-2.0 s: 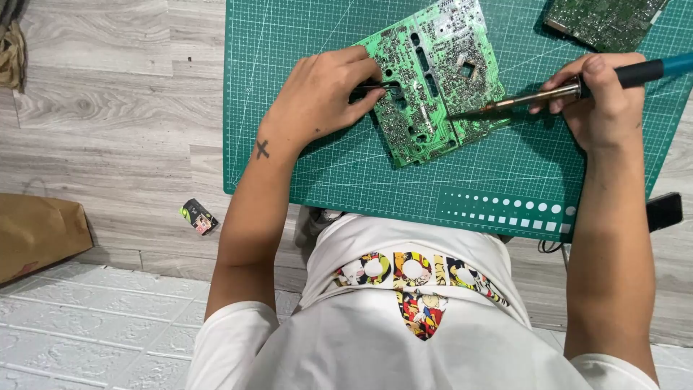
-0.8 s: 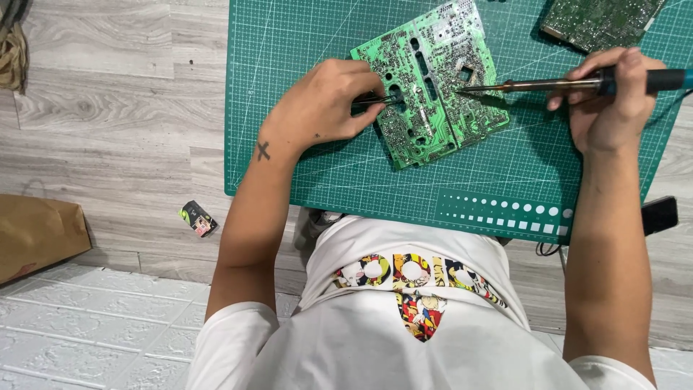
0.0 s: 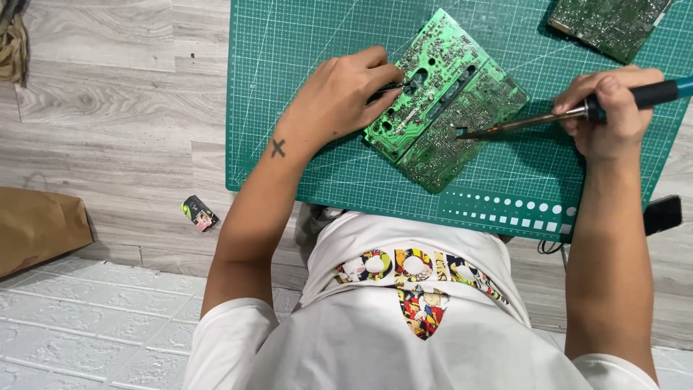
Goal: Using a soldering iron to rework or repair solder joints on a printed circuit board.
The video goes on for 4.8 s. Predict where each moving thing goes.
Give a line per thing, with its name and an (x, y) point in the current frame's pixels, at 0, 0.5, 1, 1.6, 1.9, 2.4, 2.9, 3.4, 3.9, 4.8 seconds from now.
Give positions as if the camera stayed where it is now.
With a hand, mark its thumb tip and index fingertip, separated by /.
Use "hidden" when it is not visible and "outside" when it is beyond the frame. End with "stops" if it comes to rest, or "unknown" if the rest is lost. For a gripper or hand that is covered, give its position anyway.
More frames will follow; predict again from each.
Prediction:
soldering iron with teal handle: (590, 108) (559, 106) (553, 107) (553, 106) (552, 108) (553, 105) (553, 105) (566, 103) (568, 102) (575, 100)
left hand: (398, 89)/(394, 80) (396, 90)/(390, 81) (395, 90)/(389, 81) (395, 92)/(389, 83) (395, 92)/(389, 83) (394, 91)/(388, 82) (393, 92)/(387, 83) (396, 88)/(382, 90) (397, 84)/(386, 77) (403, 92)/(379, 94)
right hand: (595, 79)/(559, 100) (559, 86)/(528, 98) (553, 87)/(523, 101) (557, 88)/(524, 98) (554, 90)/(521, 102) (556, 87)/(523, 99) (557, 85)/(522, 100) (570, 85)/(537, 98) (572, 85)/(538, 94) (577, 76)/(545, 95)

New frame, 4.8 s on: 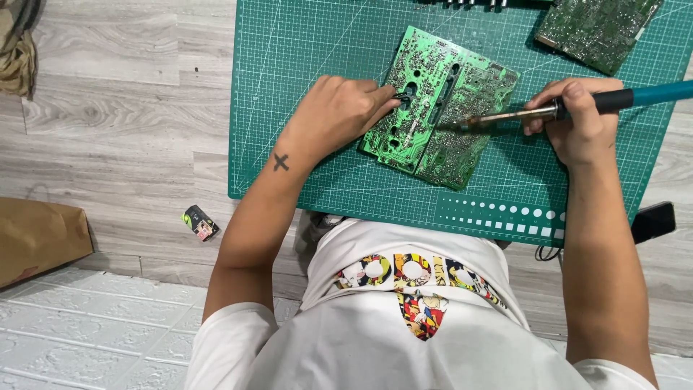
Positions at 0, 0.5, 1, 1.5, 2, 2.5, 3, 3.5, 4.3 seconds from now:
soldering iron with teal handle: (561, 108) (559, 107) (560, 109) (560, 108) (559, 109) (560, 108) (558, 107) (558, 108) (575, 104)
metal tweezers: (394, 96) (395, 96) (392, 98) (388, 97) (382, 94) (384, 91) (381, 93) (381, 97) (387, 99)
left hand: (398, 102)/(375, 103) (397, 102)/(386, 93) (396, 103)/(391, 91) (396, 103)/(392, 93) (393, 96)/(388, 90) (398, 96)/(396, 88) (398, 97)/(395, 89) (397, 98)/(399, 94) (402, 102)/(408, 92)
right hand: (562, 86)/(533, 104) (560, 82)/(533, 104) (563, 81)/(535, 104) (564, 79)/(537, 103) (563, 81)/(533, 105) (566, 84)/(531, 106) (561, 81)/(531, 102) (563, 82)/(533, 101) (576, 81)/(545, 97)

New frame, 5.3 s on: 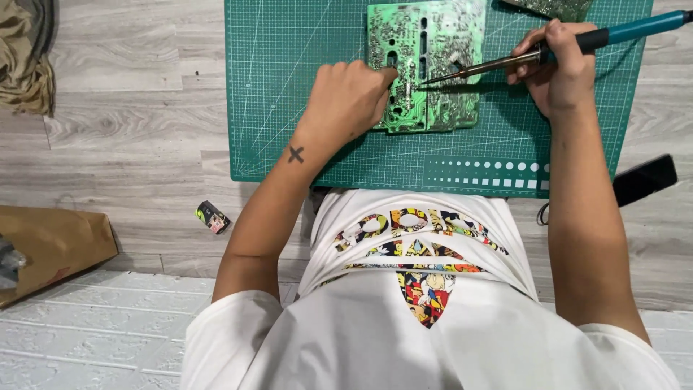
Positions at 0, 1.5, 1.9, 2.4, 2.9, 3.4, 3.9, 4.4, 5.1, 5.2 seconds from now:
soldering iron with teal handle: (542, 51) (550, 75) (550, 71) (551, 75) (551, 75) (550, 78) (548, 76) (546, 75) (551, 43) (543, 39)
left hand: (378, 84)/(375, 88) (375, 54)/(371, 47) (375, 50)/(373, 46) (376, 58)/(373, 53) (378, 57)/(375, 53) (376, 56)/(373, 52) (377, 56)/(373, 53) (376, 59)/(370, 56) (363, 31)/(352, 38) (338, 31)/(343, 32)
right hand: (548, 26)/(521, 49) (551, 47)/(524, 71) (555, 41)/(520, 67) (551, 45)/(520, 73) (552, 47)/(527, 72) (551, 49)/(529, 77) (548, 47)/(521, 75) (544, 50)/(516, 74) (567, 32)/(549, 34) (564, 38)/(556, 85)

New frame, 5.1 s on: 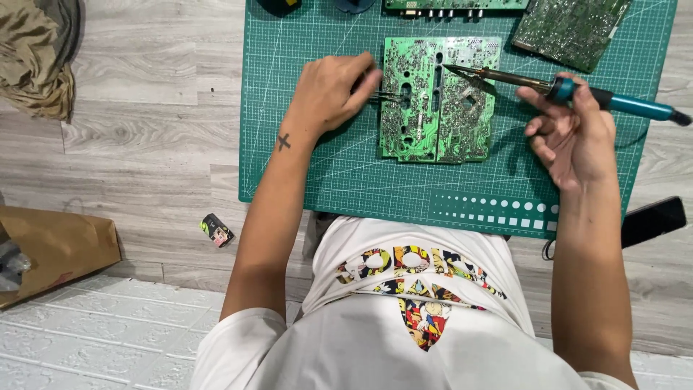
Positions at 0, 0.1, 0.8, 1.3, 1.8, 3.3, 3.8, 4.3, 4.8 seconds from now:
left hand: (376, 71)/(365, 76) (352, 70)/(357, 70) (202, 153)/(215, 144) (234, 149)/(236, 144) (244, 159)/(246, 154) (261, 94)/(242, 77) (260, 103)/(241, 85) (303, 100)/(291, 66) (380, 104)/(385, 93)
right hand: (577, 85)/(559, 84) (574, 91)/(565, 135) (632, 242)/(627, 226) (502, 320)/(506, 311) (518, 298)/(517, 293) outside (647, 153)/(629, 138) (656, 142)/(689, 108) (579, 106)/(579, 89)

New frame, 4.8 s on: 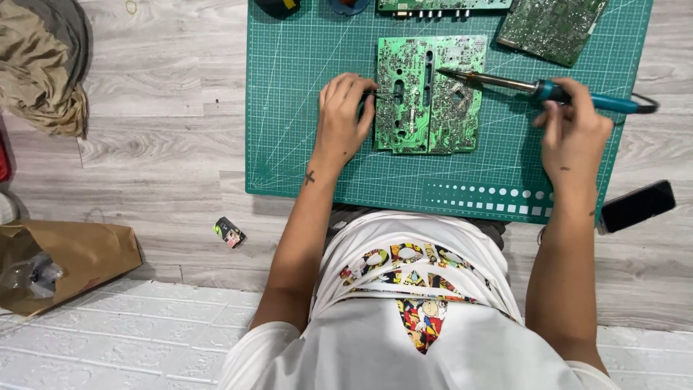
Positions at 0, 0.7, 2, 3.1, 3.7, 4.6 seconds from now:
soldering iron with teal handle: (542, 91) (572, 91) (535, 132) (540, 126) stops
metal tweezers: (375, 92) (386, 115) (392, 115) (382, 95) (379, 98) (388, 117)
left hand: (371, 99)/(375, 89) (393, 114)/(397, 105) (393, 117)/(393, 110) (377, 102)/(380, 95) (375, 104)/(380, 98) (388, 122)/(392, 114)
right hand: (552, 98)/(551, 82) (589, 82)/(589, 69) (514, 120)/(507, 123) (521, 113)/(512, 118) stops

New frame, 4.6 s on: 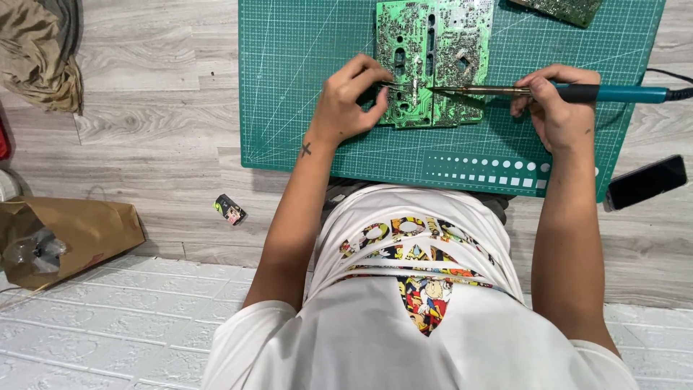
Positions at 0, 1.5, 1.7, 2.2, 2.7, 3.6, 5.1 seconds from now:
soldering iron with teal handle: (548, 92) (537, 94) (536, 94) (533, 97) (534, 98) (535, 99) (544, 98)
metal tweezers: (388, 85) (392, 89) (392, 89) (392, 89) (388, 85) (381, 66) (385, 110)
bright green slotted circuit board: (432, 63) (432, 63) (432, 63) (432, 63) (432, 63) (432, 63) (422, 76)
left hand: (386, 87)/(390, 78) (388, 90)/(394, 85) (389, 88)/(393, 84) (390, 89)/(394, 85) (388, 86)/(392, 82) (375, 69)/(378, 62) (392, 112)/(386, 103)
right hand: (527, 75)/(519, 84) (515, 85)/(510, 85) (512, 86)/(508, 86) (506, 94)/(506, 90) (506, 95)/(506, 90) (510, 91)/(507, 90) (523, 85)/(513, 85)

